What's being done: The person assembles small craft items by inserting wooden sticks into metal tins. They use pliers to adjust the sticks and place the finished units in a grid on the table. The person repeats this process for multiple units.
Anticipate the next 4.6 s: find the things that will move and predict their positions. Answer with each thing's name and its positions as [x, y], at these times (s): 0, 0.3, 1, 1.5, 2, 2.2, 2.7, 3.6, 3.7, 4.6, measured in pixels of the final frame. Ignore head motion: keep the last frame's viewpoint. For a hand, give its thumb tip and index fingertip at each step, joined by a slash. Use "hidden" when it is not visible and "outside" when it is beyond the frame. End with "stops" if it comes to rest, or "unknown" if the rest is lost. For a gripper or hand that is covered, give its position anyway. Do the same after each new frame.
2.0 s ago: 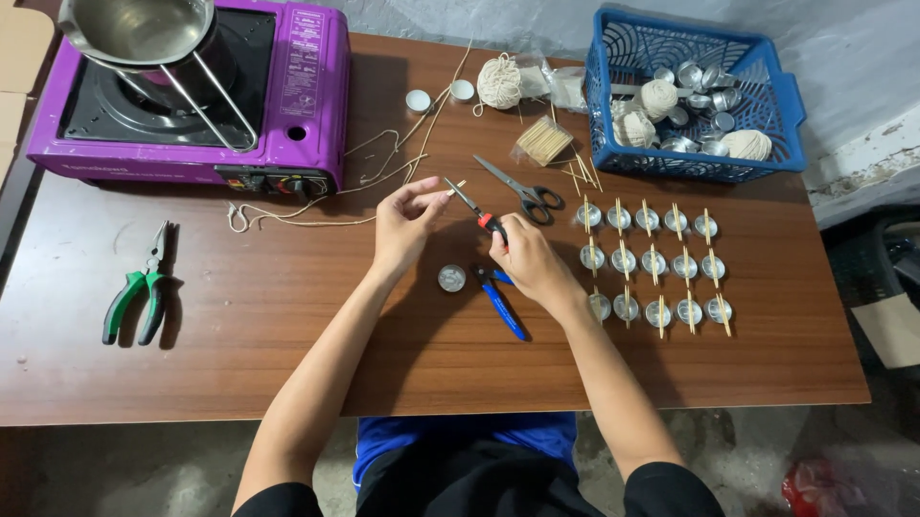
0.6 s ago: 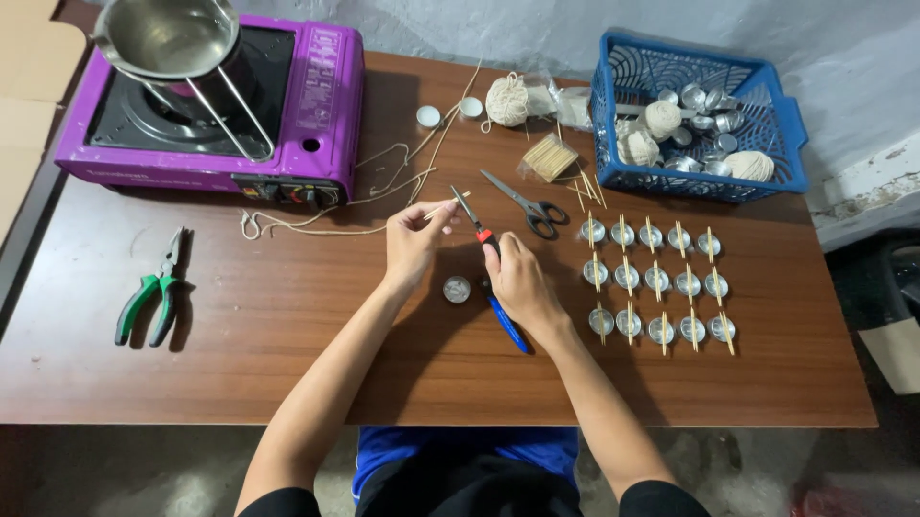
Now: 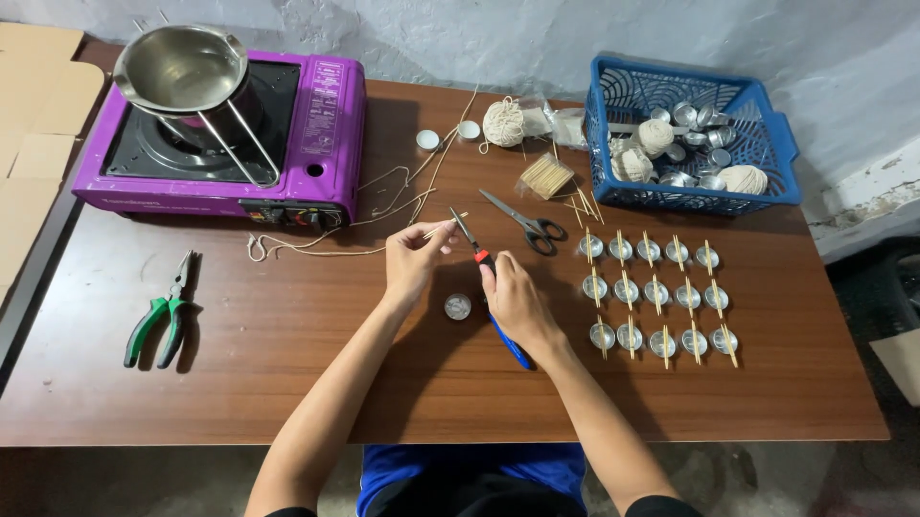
right hand: [482, 270]/[494, 271] [481, 268]/[493, 268] [479, 270]/[492, 272] [481, 270]/[492, 272] [486, 270]/[492, 276] [483, 271]/[493, 274] [480, 265]/[490, 263] [477, 266]/[490, 264] [480, 269]/[490, 265] [494, 270]/[514, 262]

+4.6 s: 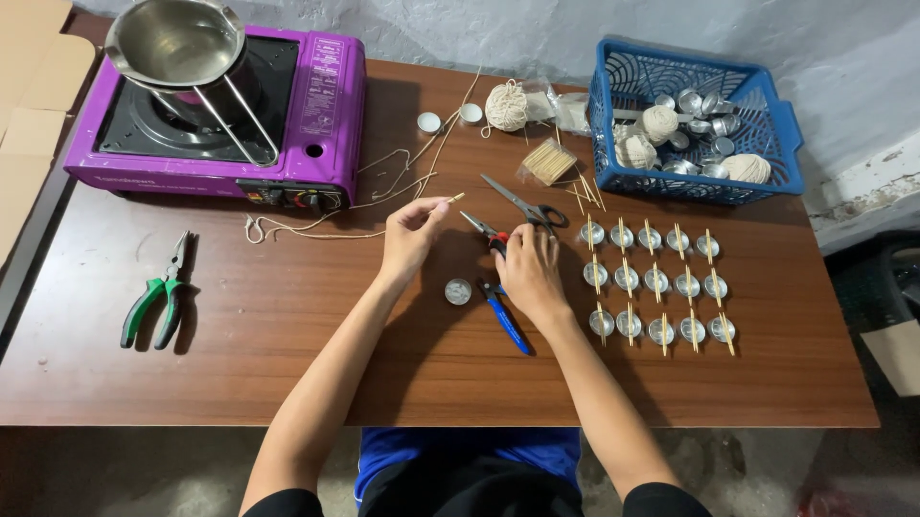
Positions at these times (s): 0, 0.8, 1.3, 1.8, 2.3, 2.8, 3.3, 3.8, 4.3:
black-handled scissors: [525, 208] [525, 208] [525, 206] [526, 210] [490, 209] [482, 207] [480, 210] [483, 215] [514, 200]
pair of wooden sticks: [444, 204] [462, 253] [434, 267] stops
long cream wick string: [345, 237] [345, 237] [345, 237] [337, 219] [347, 225] [350, 227] [351, 228] [350, 224] [346, 210]
left hand: [450, 204]/[450, 200] [464, 260]/[460, 250] [415, 191]/[410, 186] [425, 175]/[415, 170] [458, 171]/[450, 169] [466, 181]/[457, 177] [469, 184]/[459, 181] [465, 188]/[455, 184] [449, 205]/[447, 198]
right hand: [495, 255]/[515, 247] [493, 253]/[486, 243] [530, 230]/[537, 207] [539, 235]/[539, 210] [484, 226]/[485, 219] [467, 219]/[474, 225] [461, 222]/[472, 227] [474, 230]/[478, 231] [515, 228]/[521, 208]

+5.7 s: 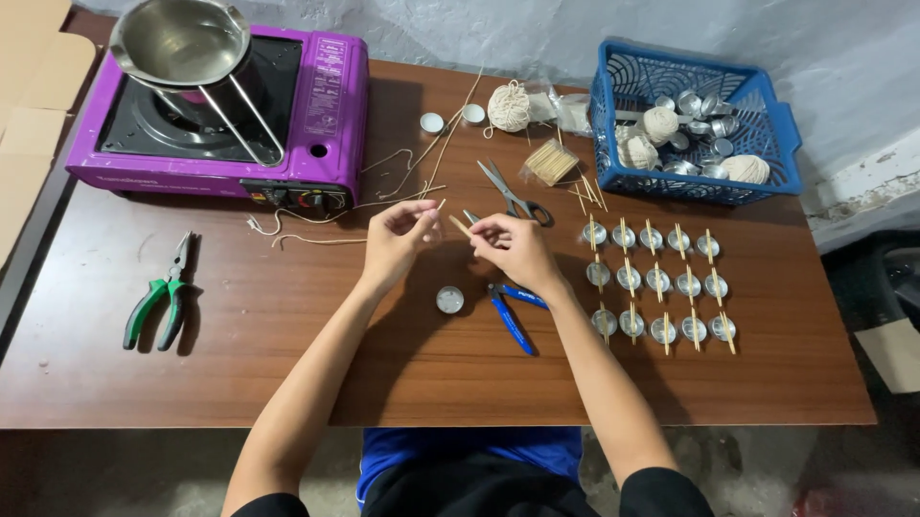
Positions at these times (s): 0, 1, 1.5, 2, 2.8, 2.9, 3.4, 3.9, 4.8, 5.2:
pair of wooden sticks: [466, 231] [473, 232] [474, 235] [467, 243] [469, 252] [469, 251] [466, 247] stops
short piece of wick: [438, 208] [463, 231] [467, 236] [463, 244] [466, 251] [466, 250] [467, 246] stops
left hand: [439, 213]/[436, 203] [478, 238]/[471, 221] [474, 240]/[472, 232] [473, 243]/[472, 225] [471, 249]/[469, 250] [473, 247]/[470, 248] [471, 243]/[470, 244] stops
right hand: [473, 242]/[471, 231] [479, 238]/[474, 230] [481, 241]/[475, 233] [473, 253]/[468, 242] [475, 261]/[472, 252] [474, 259]/[472, 251] [469, 257]/[469, 244] [475, 245]/[470, 244] stops

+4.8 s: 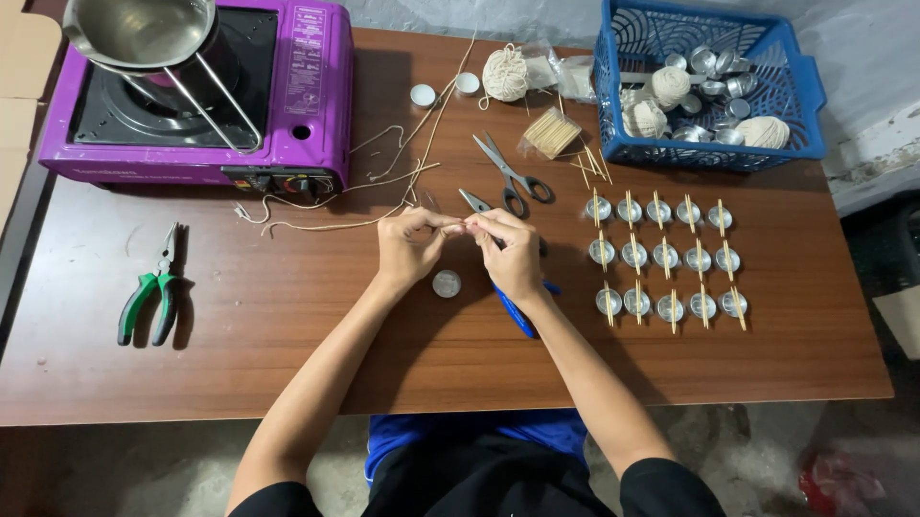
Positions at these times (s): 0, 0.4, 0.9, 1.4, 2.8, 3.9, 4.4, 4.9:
pair of wooden sticks: [463, 225] [462, 225] [463, 222] [464, 222] [446, 286] [449, 286] [453, 286] [456, 284]
left hand: [463, 224]/[460, 225] [462, 224]/[462, 219] [461, 224]/[459, 217] [461, 222]/[460, 218] [451, 270]/[452, 253] [432, 300]/[434, 266] [437, 305]/[438, 274] [440, 309]/[445, 268]
right hand: [466, 220]/[460, 220] [469, 223]/[461, 221] [470, 219]/[464, 215] [465, 230]/[466, 213] [443, 304]/[448, 309] [471, 301]/[474, 273] [460, 302]/[463, 273] [463, 301]/[465, 273]

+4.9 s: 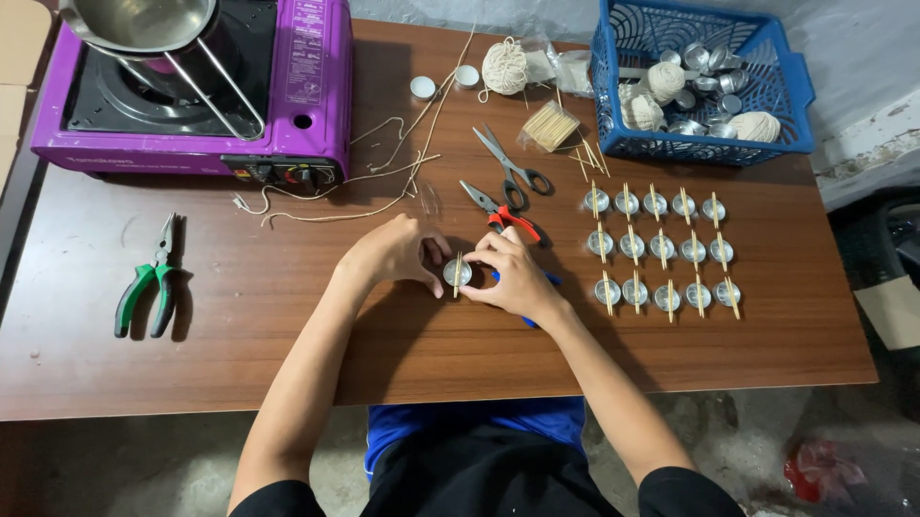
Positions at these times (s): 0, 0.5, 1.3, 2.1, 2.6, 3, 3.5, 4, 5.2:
pair of wooden sticks: [457, 274] [578, 267] [762, 226] [752, 211] [754, 210] [754, 210] [742, 212] stops
small round metal tin: [457, 271] [580, 265] [763, 226] [750, 211] [752, 210] [752, 210] [739, 212] stops
small round metal tin: hidden hidden hidden hidden hidden hidden hidden [756, 93] [662, 145]
left hand: [441, 299]/[445, 258] [490, 270]/[486, 255] [532, 236]/[530, 231] [523, 225]/[521, 223] [518, 225]/[517, 223] [518, 225]/[517, 224] [522, 213]/[520, 213] [619, 147]/[645, 110] [559, 183]/[590, 111]
right hand: [463, 292]/[466, 263] [584, 283]/[588, 256] [764, 245]/[772, 220] [752, 242]/[759, 190] [752, 236]/[754, 192] [753, 237]/[753, 192] [769, 219]/[780, 182] [762, 111]/[756, 100] [663, 166]/[674, 132]

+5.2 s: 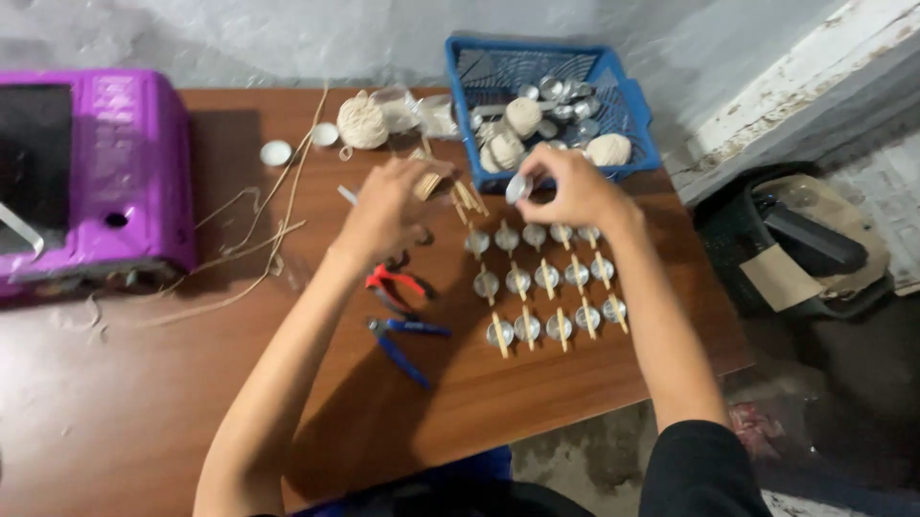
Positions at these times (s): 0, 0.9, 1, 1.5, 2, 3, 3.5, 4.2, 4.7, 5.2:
blue-handled wire cutters: [401, 342] [401, 342] [401, 342] [401, 342] [401, 342] [401, 342] [402, 339] [382, 315] stops
small round metal tin: [517, 188] [334, 362] stops
left hand: [427, 238]/[440, 166] [308, 286]/[275, 283] [305, 287]/[278, 281] [344, 279]/[337, 267] [341, 282]/[329, 250] [344, 275]/[337, 265] [345, 278]/[332, 269] [346, 285]/[323, 274] stops
right hand: [522, 209]/[524, 175] [340, 344]/[331, 311] [352, 332]/[347, 305] [346, 269]/[351, 252] [347, 283]/[346, 273] [362, 332]/[370, 302] [400, 368]/[408, 325] [376, 315]/[355, 324] [371, 316]/[362, 326] [366, 321]/[362, 322]

